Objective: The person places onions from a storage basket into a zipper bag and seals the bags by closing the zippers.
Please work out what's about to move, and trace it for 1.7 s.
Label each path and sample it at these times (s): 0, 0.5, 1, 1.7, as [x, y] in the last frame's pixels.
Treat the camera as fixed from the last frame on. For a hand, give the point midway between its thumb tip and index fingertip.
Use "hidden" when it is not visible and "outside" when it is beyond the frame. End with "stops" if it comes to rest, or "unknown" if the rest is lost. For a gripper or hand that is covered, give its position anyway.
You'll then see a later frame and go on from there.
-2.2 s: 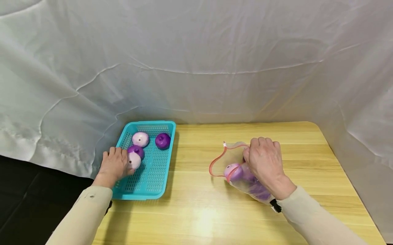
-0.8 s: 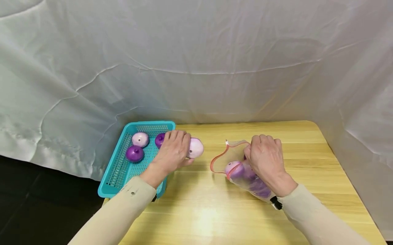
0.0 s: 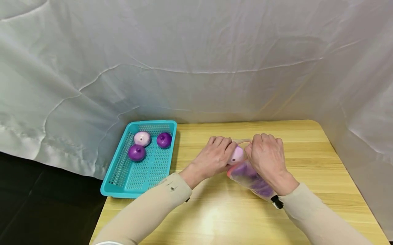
left hand: [235, 155] [240, 157] [228, 155] [173, 140]

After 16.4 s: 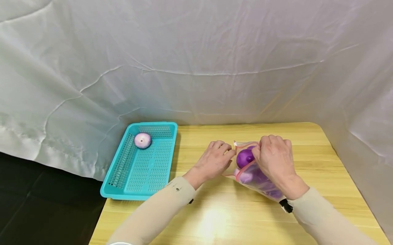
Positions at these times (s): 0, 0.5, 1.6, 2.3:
clear zipper bag with red seal: [255, 172] [255, 171] [245, 168] [246, 169]
left hand: [234, 157] [224, 160] [216, 154] [214, 156]

